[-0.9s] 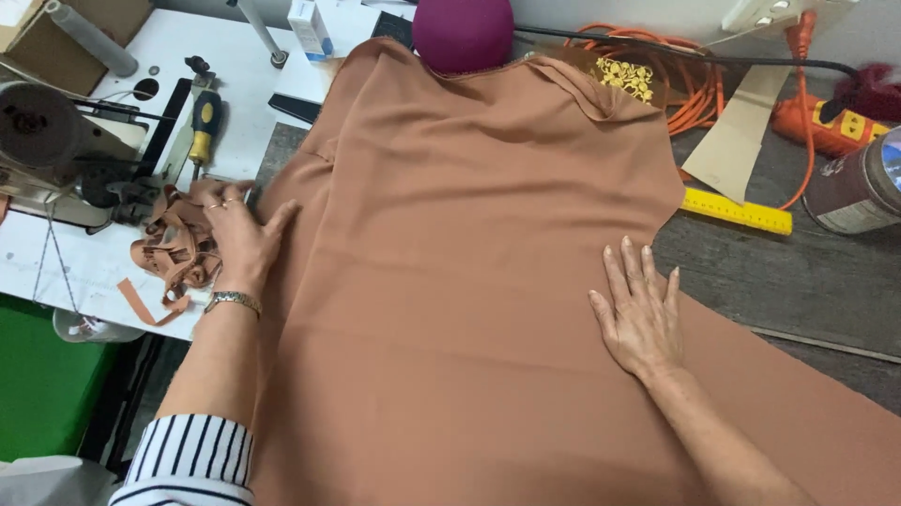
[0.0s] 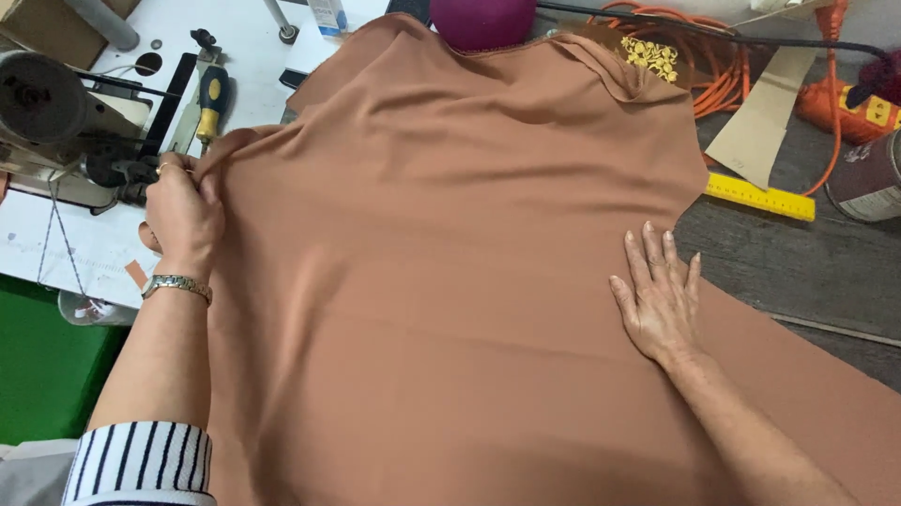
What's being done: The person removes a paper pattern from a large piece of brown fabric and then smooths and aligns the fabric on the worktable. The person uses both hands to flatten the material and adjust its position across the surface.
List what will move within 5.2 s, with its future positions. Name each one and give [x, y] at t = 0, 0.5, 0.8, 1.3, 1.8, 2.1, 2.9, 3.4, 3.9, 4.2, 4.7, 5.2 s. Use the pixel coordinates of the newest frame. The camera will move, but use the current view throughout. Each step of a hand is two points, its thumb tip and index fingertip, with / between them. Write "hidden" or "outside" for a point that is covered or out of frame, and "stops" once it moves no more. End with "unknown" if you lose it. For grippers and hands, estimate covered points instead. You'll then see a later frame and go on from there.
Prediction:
left hand: [204, 169]/[194, 175] [384, 270]/[387, 224] [380, 239]/[366, 190] [263, 216]/[241, 210] [213, 228]/[213, 237] [232, 229]/[235, 232] [247, 226]/[239, 234] [319, 256]/[320, 254] [305, 227]/[287, 230] [296, 251]/[271, 255] [260, 241]/[252, 254] [288, 212]/[274, 206]

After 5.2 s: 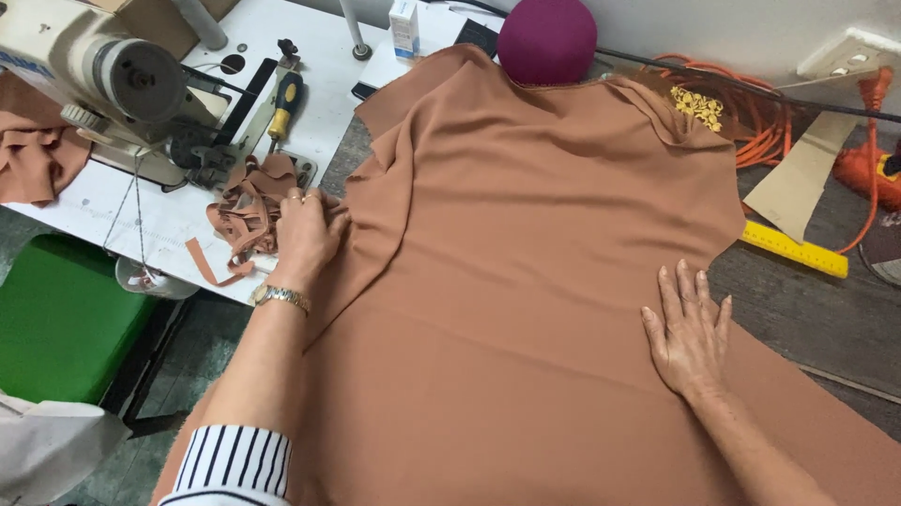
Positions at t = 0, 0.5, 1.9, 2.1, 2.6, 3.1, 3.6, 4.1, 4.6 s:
large brown fabric piece: [510, 299] [511, 297] [510, 294] [510, 292] [508, 296] [505, 294] [508, 297] [503, 313] [516, 358]
left hand: [345, 213]/[333, 207] [315, 191]/[302, 194] [292, 151]/[286, 154] [358, 204]/[344, 181] [466, 287]/[466, 242] [600, 351]/[618, 307] [578, 355]/[589, 303] [280, 319]/[250, 292] [189, 478]/[156, 439]
right hand: [648, 311]/[665, 270] [646, 312]/[663, 274] [647, 312]/[663, 273] [646, 313]/[664, 273] [648, 314]/[665, 273] [646, 312]/[665, 272] [645, 312]/[665, 274] [646, 312]/[662, 275] [665, 336]/[676, 291]

